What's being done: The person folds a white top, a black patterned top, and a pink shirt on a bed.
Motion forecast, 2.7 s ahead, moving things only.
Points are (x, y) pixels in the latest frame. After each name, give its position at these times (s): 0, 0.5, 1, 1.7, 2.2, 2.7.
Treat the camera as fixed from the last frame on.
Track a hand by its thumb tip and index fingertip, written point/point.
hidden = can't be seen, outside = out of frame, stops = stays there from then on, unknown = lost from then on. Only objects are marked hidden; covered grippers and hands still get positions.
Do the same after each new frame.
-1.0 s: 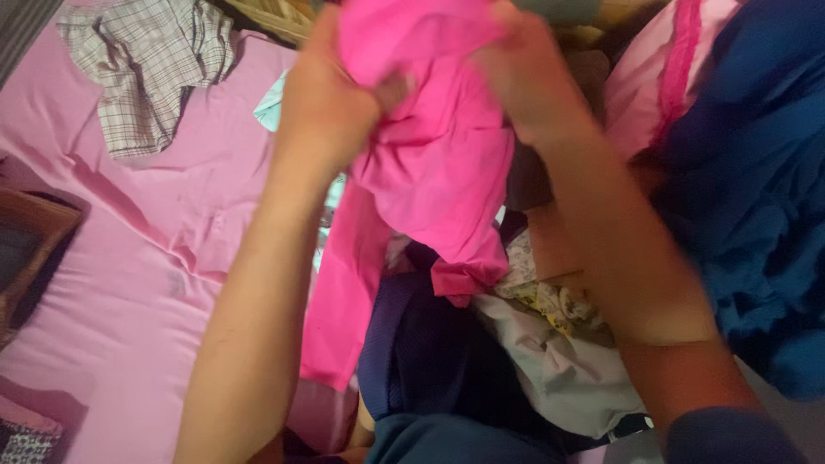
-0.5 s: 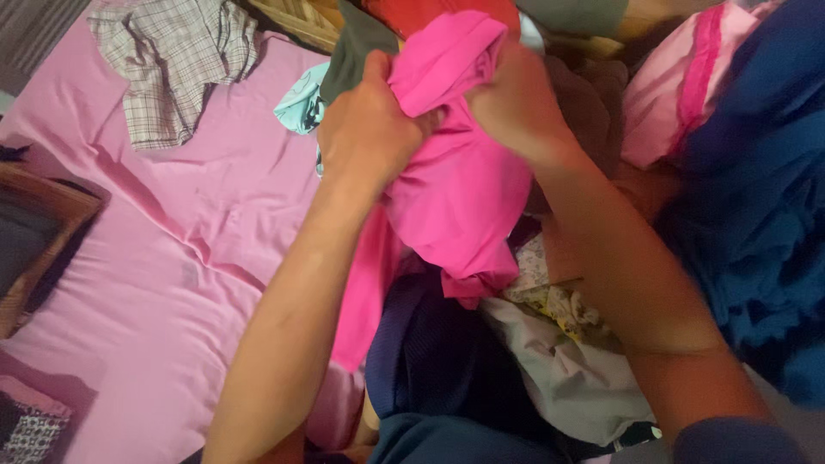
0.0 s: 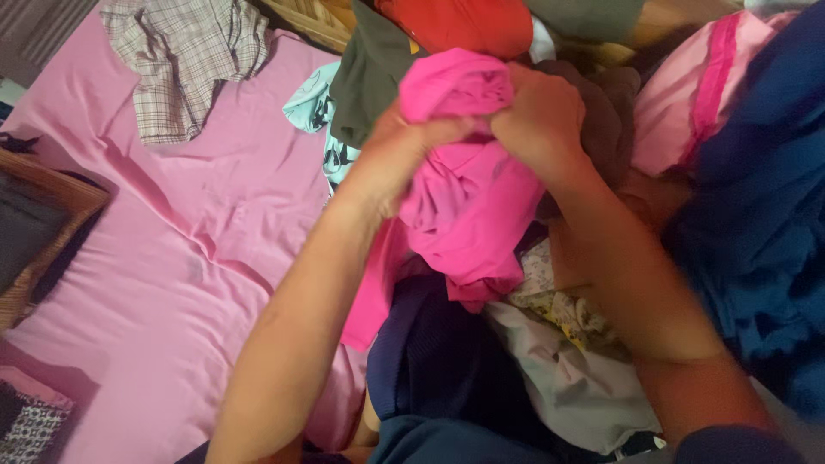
bright pink shirt: (458, 180) (433, 181) (428, 193) (355, 186) (362, 195) (362, 193)
left hand: (457, 120)/(454, 82) (392, 110)/(373, 69) (398, 136)/(370, 92) (298, 146)/(261, 114) (308, 145)/(281, 122) (310, 138)/(281, 107)
right hand: (493, 113)/(501, 79) (453, 143)/(469, 100) (432, 146)/(436, 109) (336, 133)/(319, 98) (342, 145)/(340, 94) (348, 163)/(338, 124)

